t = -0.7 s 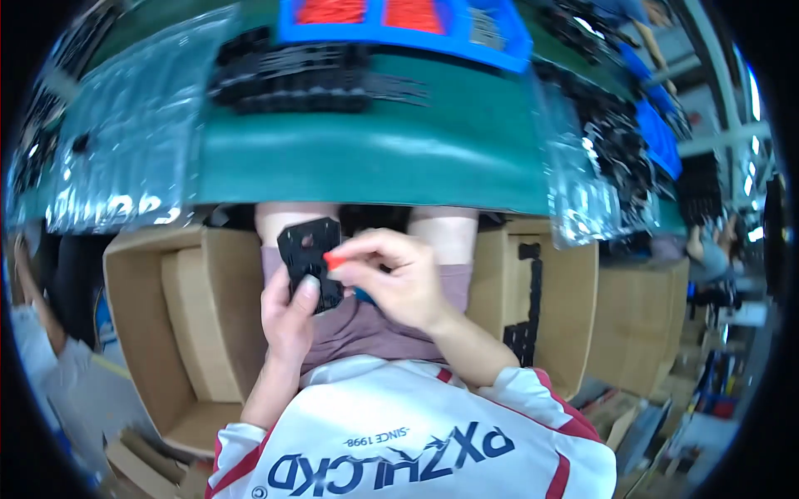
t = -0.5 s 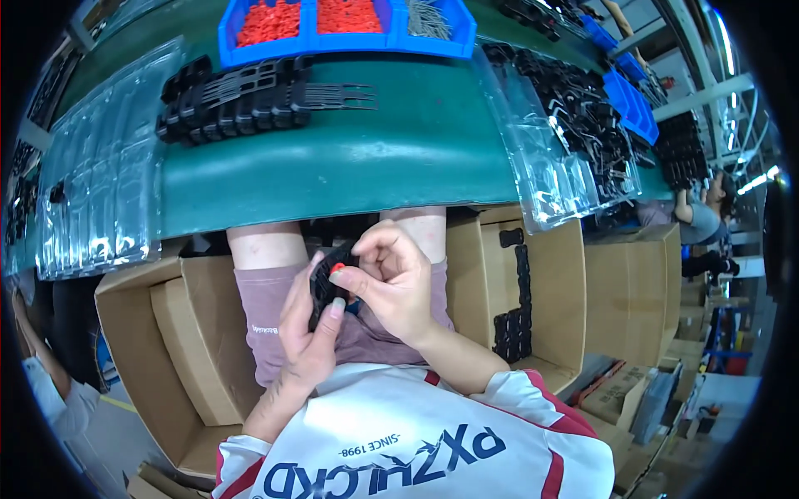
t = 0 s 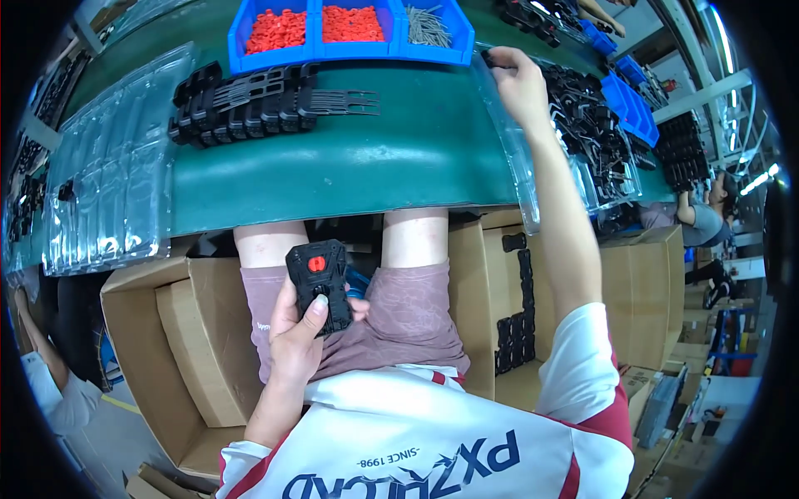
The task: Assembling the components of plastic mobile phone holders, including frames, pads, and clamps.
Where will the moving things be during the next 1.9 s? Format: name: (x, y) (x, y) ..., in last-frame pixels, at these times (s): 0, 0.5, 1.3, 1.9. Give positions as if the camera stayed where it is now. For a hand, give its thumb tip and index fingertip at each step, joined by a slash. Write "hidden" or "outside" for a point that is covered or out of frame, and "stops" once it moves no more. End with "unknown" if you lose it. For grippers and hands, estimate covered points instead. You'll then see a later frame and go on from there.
black clamp arm with long prongs: hidden (566, 65) (336, 262) (334, 263)
left hand: (324, 301)/(322, 262) (309, 304)/(310, 262) (275, 294)/(313, 263) (290, 294)/(311, 265)
right hand: (496, 76)/(493, 57) (559, 67)/(561, 59) (358, 264)/(349, 226) (351, 278)/(340, 217)

